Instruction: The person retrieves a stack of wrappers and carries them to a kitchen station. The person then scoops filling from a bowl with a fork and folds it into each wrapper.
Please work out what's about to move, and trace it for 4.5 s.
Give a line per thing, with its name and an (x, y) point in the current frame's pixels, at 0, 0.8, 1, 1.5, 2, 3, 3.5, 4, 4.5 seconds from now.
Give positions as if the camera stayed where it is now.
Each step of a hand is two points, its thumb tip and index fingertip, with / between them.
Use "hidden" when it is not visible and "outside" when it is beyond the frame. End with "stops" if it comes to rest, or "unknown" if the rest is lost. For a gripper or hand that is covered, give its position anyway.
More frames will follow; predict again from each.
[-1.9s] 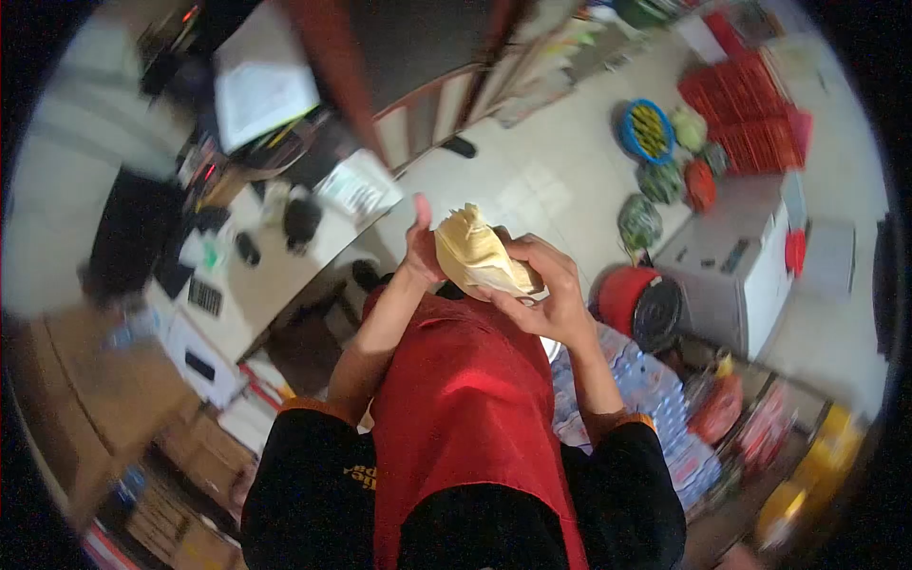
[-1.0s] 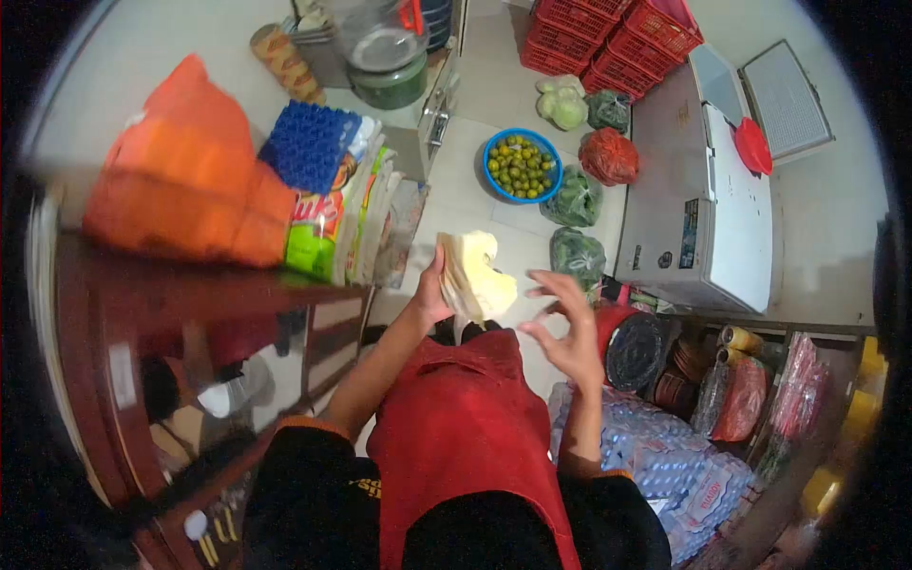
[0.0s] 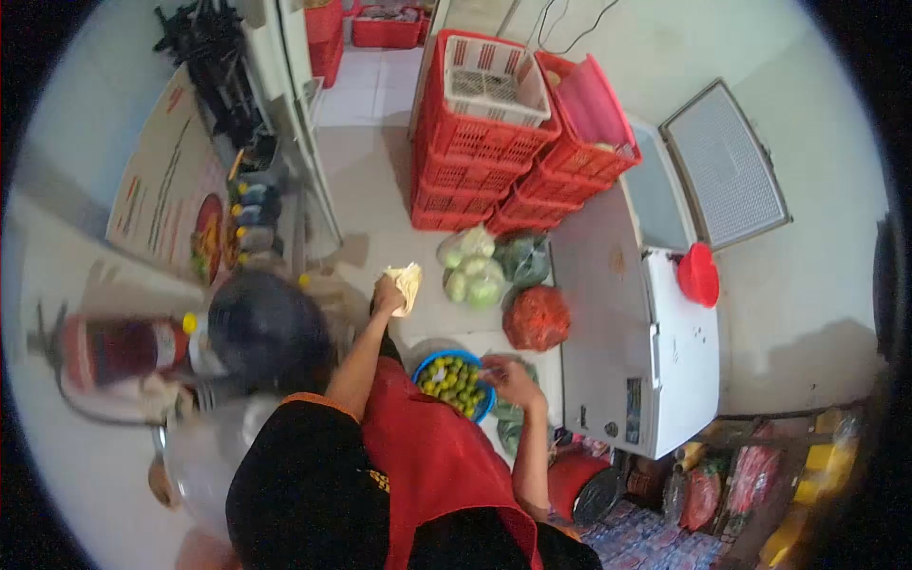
stack of yellow wonton wrappers: (403, 288) (359, 95) (340, 58) (362, 2) outside outside outside (624, 22) (665, 49)
left hand: (406, 285)/(396, 277) (363, 84)/(357, 90) (339, 50)/(336, 59) outside/(360, 3) outside outside outside/(582, 0) (626, 19)/(625, 22) (666, 46)/(666, 49)
right hand: (483, 373)/(485, 364) (483, 196)/(482, 210) (476, 101)/(477, 112) (418, 53)/(417, 60) (412, 41)/(408, 45) outside (592, 7)/(590, 10) (631, 27)/(623, 28) (673, 56)/(667, 55)

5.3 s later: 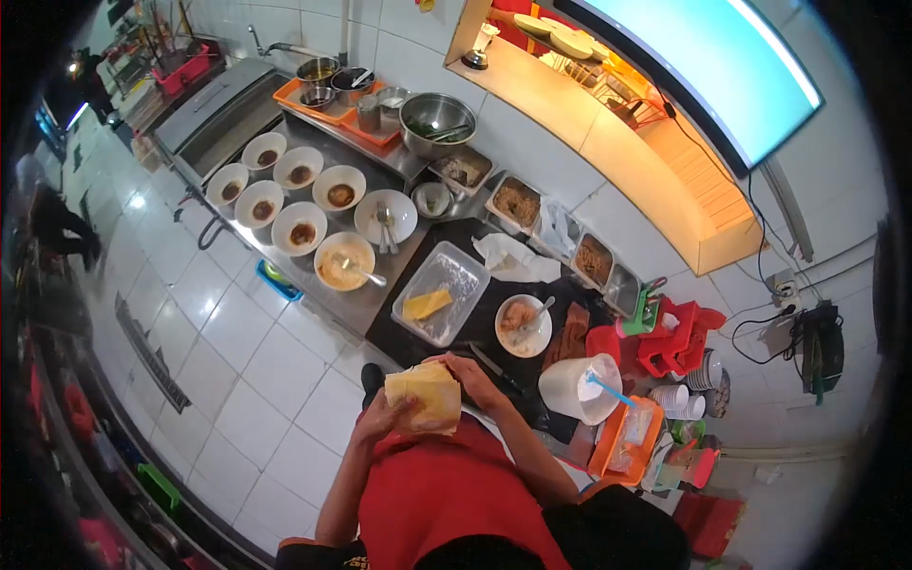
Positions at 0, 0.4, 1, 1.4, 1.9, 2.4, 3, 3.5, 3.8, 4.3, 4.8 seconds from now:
stack of yellow wonton wrappers: (425, 399) (402, 352) (420, 335) (407, 345) (415, 336) (412, 332) (409, 337) (402, 343) (407, 327) (401, 334) (411, 327)
white ceramic bowl: (571, 46) (571, 46) (571, 46) (571, 46) (638, 129) (641, 138) (594, 104) (584, 108) stops
left hand: (414, 396)/(419, 384) (391, 342)/(398, 335) (408, 321)/(413, 316) (391, 333)/(395, 332) (398, 322)/(398, 321) (399, 319)/(399, 317) (395, 326)/(396, 327) (387, 333)/(389, 338) (394, 317)/(398, 322) (386, 322)/(387, 326) (397, 317)/(399, 319)
right hand: (449, 357)/(428, 364) (455, 377)/(454, 377) (532, 294)/(526, 291) (608, 186)/(598, 194) (636, 162)/(620, 172) (637, 170)/(625, 171) (617, 124)/(610, 132) (630, 132)/(617, 151) (644, 139)/(626, 154) (641, 138)/(631, 142) (643, 130)/(636, 137)

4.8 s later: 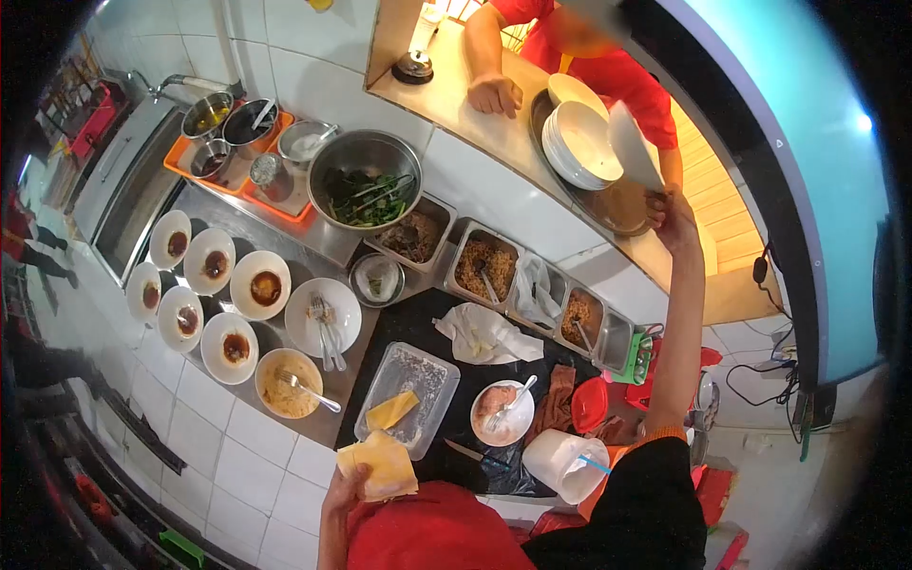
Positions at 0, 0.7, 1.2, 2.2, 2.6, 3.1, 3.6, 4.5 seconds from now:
stack of yellow wonton wrappers: (379, 466) (367, 471) (363, 472) (362, 477) (359, 487) (353, 496) (359, 499) (420, 500)
white ceramic bowl: (586, 141) (586, 141) (586, 141) (586, 141) (586, 141) (581, 146) (620, 164) (653, 481)
white ceramic bowl: (636, 147) (589, 141) (589, 141) (589, 141) (589, 141) (587, 140) (626, 162) (654, 481)
white ceramic bowl: (574, 93) (574, 93) (574, 93) (604, 133) (600, 136) (596, 131) (631, 157) (653, 477)
white ceramic bowl: (573, 150) (573, 150) (573, 150) (573, 150) (573, 150) (573, 153) (612, 168) (648, 477)
left hand: (361, 464)/(364, 451) (350, 467)/(352, 451) (345, 470)/(351, 455) (343, 475)/(348, 459) (343, 488)/(345, 469) (336, 499)/(343, 474) (347, 501)/(354, 482) (412, 493)/(422, 475)
right hand: (666, 181)/(656, 192) (638, 147)/(637, 174) (616, 125)/(603, 129) (641, 146)/(636, 159) (624, 166)/(613, 163) (608, 162)/(597, 149) (630, 196)/(615, 173) (633, 496)/(639, 469)

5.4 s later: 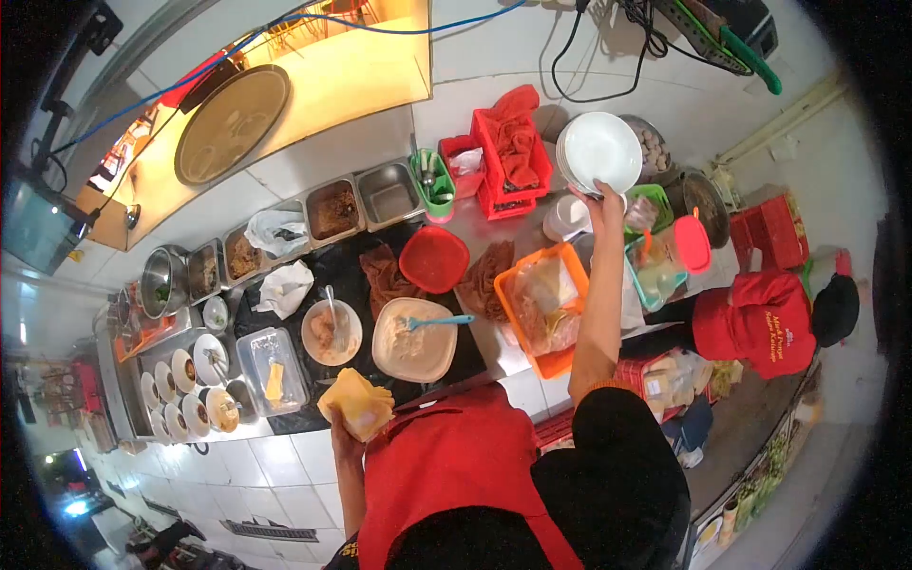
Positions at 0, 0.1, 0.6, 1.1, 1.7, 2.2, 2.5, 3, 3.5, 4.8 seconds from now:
stack of yellow wonton wrappers: (358, 403) (366, 398) (384, 388) (386, 392) (351, 408) (280, 405) (263, 388) (252, 391) (253, 387) (260, 395)
white ceramic bowl: (596, 155) (596, 145) (567, 140) (561, 146) hidden hidden hidden hidden hidden hidden
white ceramic bowl: (598, 154) (599, 144) (568, 138) (562, 144) hidden hidden hidden hidden hidden hidden
white ceramic bowl: (601, 151) (599, 142) (568, 137) (563, 142) (565, 142) hidden hidden hidden hidden hidden
white ceramic bowl: (593, 158) (593, 148) (566, 142) (561, 148) hidden hidden hidden hidden hidden hidden
metal fork: (335, 313) (335, 313) (335, 313) (335, 313) (335, 313) (335, 313) (335, 313) (335, 313) (336, 317) (335, 343)
left hand: (327, 406)/(351, 386) (335, 401)/(361, 382) (358, 391)/(376, 374) (358, 396)/(380, 379) (323, 417)/(345, 394) (254, 420)/(273, 391) (251, 392)/(266, 370) (246, 397)/(260, 375) (239, 390)/(249, 374) (247, 396)/(257, 383)
right hand: (596, 181)/(596, 171) (595, 170)/(594, 161) (568, 158)/(567, 155) (562, 166)/(557, 169) (567, 157)/(563, 164) (390, 328)/(380, 316) (256, 387)/(258, 365) (242, 379)/(238, 349) (322, 319)/(320, 318) (329, 353)/(334, 352)

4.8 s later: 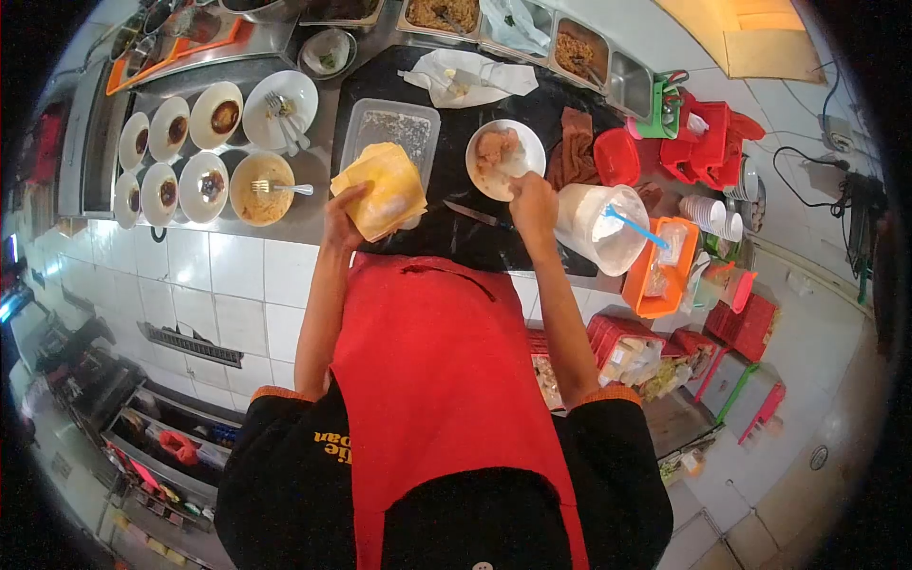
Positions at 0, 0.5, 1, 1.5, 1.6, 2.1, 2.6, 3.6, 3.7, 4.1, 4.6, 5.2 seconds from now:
stack of yellow wonton wrappers: (380, 191) (384, 195) (394, 196) (424, 186) (428, 184) (417, 176) (404, 164) (368, 177) (370, 177) (377, 180) (380, 180) (384, 183)
metal fork: (503, 174) (500, 185) (495, 180) (486, 191) (489, 188) (472, 171) (476, 180) (514, 171) (508, 174) (503, 179) (508, 186) (508, 193)
left hand: (362, 185)/(377, 171) (363, 190)/(377, 173) (378, 191)/(391, 178) (416, 181)/(423, 168) (422, 179)/(427, 164) (406, 170)/(415, 156) (375, 147)/(403, 140) (328, 159)/(370, 148) (330, 160)/(371, 149) (341, 162)/(379, 152) (348, 160)/(385, 150) (353, 162)/(388, 155)
right hand: (515, 186)/(516, 187) (516, 188)/(517, 188) (512, 188)/(511, 184) (498, 204)/(491, 204) (496, 197)/(490, 196) (490, 184)/(484, 183) (492, 192)/(486, 175) (521, 185)/(519, 177) (517, 185)/(514, 179) (508, 191)/(504, 190) (514, 191)/(510, 188) (519, 202)/(510, 194)

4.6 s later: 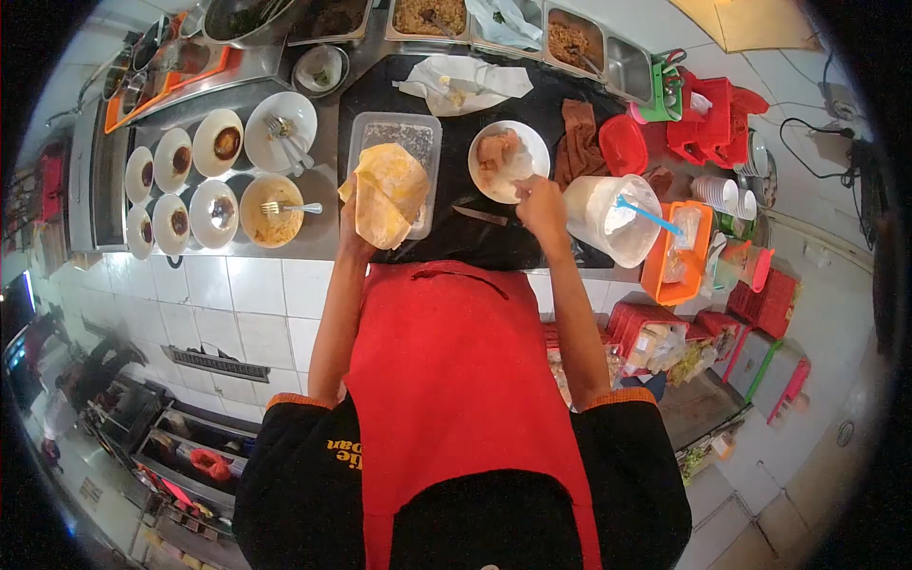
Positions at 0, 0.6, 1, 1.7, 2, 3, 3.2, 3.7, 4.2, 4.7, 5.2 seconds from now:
stack of yellow wonton wrappers: (386, 194) (391, 196) (399, 198) (414, 185) (417, 183) (421, 187) (421, 186) (373, 181) (389, 188) (388, 188) (413, 181)
metal fork: (516, 185) (517, 193) (514, 195) (499, 179) (478, 177) (459, 163) (455, 162) (514, 183) (510, 184) (522, 190) (477, 182)
left hand: (352, 177)/(388, 163) (357, 179)/(391, 167) (366, 179)/(400, 170) (383, 173)/(413, 168) (392, 182)/(409, 175) (388, 172)/(421, 166) (396, 172)/(420, 164) (332, 171)/(364, 156) (349, 175)/(380, 161) (349, 173)/(382, 163) (380, 169)/(411, 168)
right hand: (522, 191)/(517, 188) (528, 201)/(519, 194) (527, 202)/(520, 195) (512, 196)/(502, 185) (507, 190)/(495, 179) (475, 195)/(476, 177) (456, 195)/(467, 179) (527, 194)/(522, 184) (518, 191)/(515, 188) (542, 203)/(533, 195) (502, 192)/(491, 186)

